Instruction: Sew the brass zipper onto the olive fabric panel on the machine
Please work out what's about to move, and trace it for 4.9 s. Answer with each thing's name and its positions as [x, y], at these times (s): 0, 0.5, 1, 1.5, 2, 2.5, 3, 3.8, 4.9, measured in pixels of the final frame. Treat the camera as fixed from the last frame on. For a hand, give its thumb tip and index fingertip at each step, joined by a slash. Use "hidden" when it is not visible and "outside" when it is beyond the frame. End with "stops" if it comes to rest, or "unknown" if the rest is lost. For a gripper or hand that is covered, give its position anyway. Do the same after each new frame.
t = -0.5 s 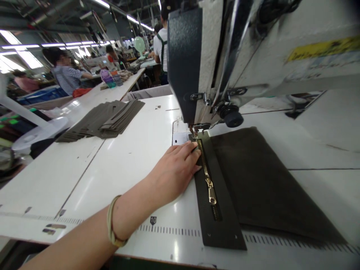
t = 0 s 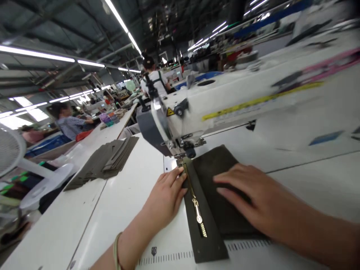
olive fabric panel with brass zipper: [213, 199] [227, 183] [226, 174] [223, 171] [224, 172] [226, 172] [227, 174] [227, 171] [225, 197]
left hand: [185, 188]/[190, 177] [180, 191]/[187, 175] [184, 188]/[190, 173] [184, 188]/[189, 173] [184, 189]/[190, 175] [181, 188]/[190, 170] [181, 186]/[189, 168] [183, 188]/[190, 174] [189, 189]/[189, 177]
right hand: [222, 189]/[218, 185] [184, 189]/[176, 177] [201, 182]/[188, 177] [192, 192]/[185, 179] [191, 197]/[185, 182] [190, 193]/[184, 171] [187, 187]/[182, 167] [192, 187]/[187, 174] unknown

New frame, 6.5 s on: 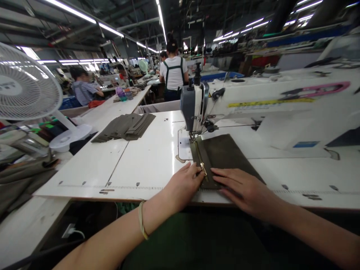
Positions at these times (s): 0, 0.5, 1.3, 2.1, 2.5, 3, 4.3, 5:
olive fabric panel with brass zipper: [220, 159] [222, 160] [224, 152] [220, 156] [212, 160] [215, 149] [217, 159] [217, 151]
left hand: [198, 179]/[205, 173] [196, 181]/[204, 178] [203, 182]/[207, 184] [193, 171]/[200, 159] [191, 159]/[197, 153] [195, 154]/[197, 154] stops
right hand: [222, 187]/[213, 179] [218, 187]/[208, 177] [206, 176]/[209, 182] [213, 175]/[212, 179] [208, 160]/[199, 148] [203, 164]/[191, 151] [214, 124]/[216, 134] [210, 162]/[197, 152]

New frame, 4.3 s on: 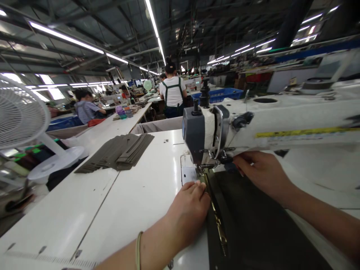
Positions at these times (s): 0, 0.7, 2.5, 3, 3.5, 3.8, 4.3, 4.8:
olive fabric panel with brass zipper: [247, 218] [244, 201] [252, 218] [250, 211] [246, 197] [244, 190] [238, 182] [239, 174]
left hand: [207, 201]/[210, 196] [209, 203]/[213, 195] [210, 210]/[213, 202] [208, 202]/[211, 196] [209, 197]/[211, 193] [210, 194]/[212, 190] [203, 187]/[209, 186] [202, 196]/[207, 188]
right hand: [233, 156]/[237, 170] [236, 221]/[213, 202] outside/[220, 263] unknown

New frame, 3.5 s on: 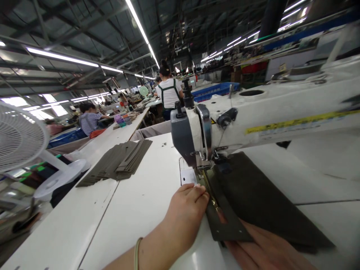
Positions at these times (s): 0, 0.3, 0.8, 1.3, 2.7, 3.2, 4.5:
olive fabric panel with brass zipper: [247, 199] [244, 191] [237, 183] [238, 173] [231, 191] [228, 191] [238, 179]
left hand: [209, 201]/[211, 196] [210, 198]/[212, 193] [202, 190]/[209, 188] [202, 201]/[207, 191] [207, 202]/[212, 195] [209, 203]/[212, 194] [206, 209]/[213, 207]
right hand: [237, 240]/[212, 230] [234, 230]/[211, 221] [222, 212]/[206, 208] [216, 193]/[210, 193] [216, 174]/[217, 178] [214, 171]/[216, 173] [232, 205]/[218, 204]

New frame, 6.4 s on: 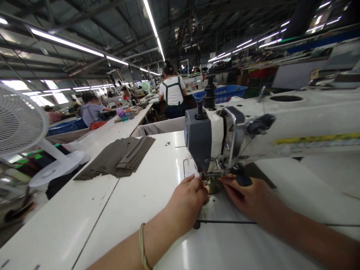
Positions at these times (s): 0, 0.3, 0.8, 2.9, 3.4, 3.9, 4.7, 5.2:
olive fabric panel with brass zipper: [245, 177] [244, 177] [248, 176] [261, 209] [261, 209] [276, 225] [260, 212] [267, 212]
left hand: [209, 194]/[210, 193] [210, 193]/[211, 193] [206, 192]/[209, 192] outside outside [219, 207]/[218, 203] [206, 195]/[212, 191] [209, 194]/[212, 194]
right hand: [228, 185]/[221, 185] [225, 190]/[213, 188] [221, 189]/[213, 187] unknown

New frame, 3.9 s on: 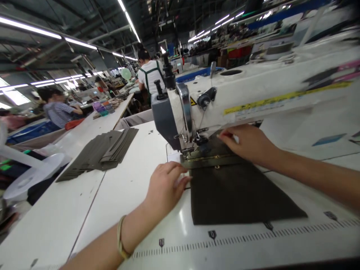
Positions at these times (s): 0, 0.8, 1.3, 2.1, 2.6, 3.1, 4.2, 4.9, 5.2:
olive fabric panel with brass zipper: [231, 178] [223, 173] [227, 172] [222, 170] [220, 169] [220, 173] [210, 195] [217, 212] [220, 205]
left hand: [192, 175]/[191, 173] [184, 170]/[188, 166] [186, 168]/[188, 168] [184, 165]/[185, 167] [184, 165]/[184, 167] [182, 163]/[184, 165] [192, 186]/[194, 181] [205, 180]/[206, 171] [201, 177]/[201, 168]

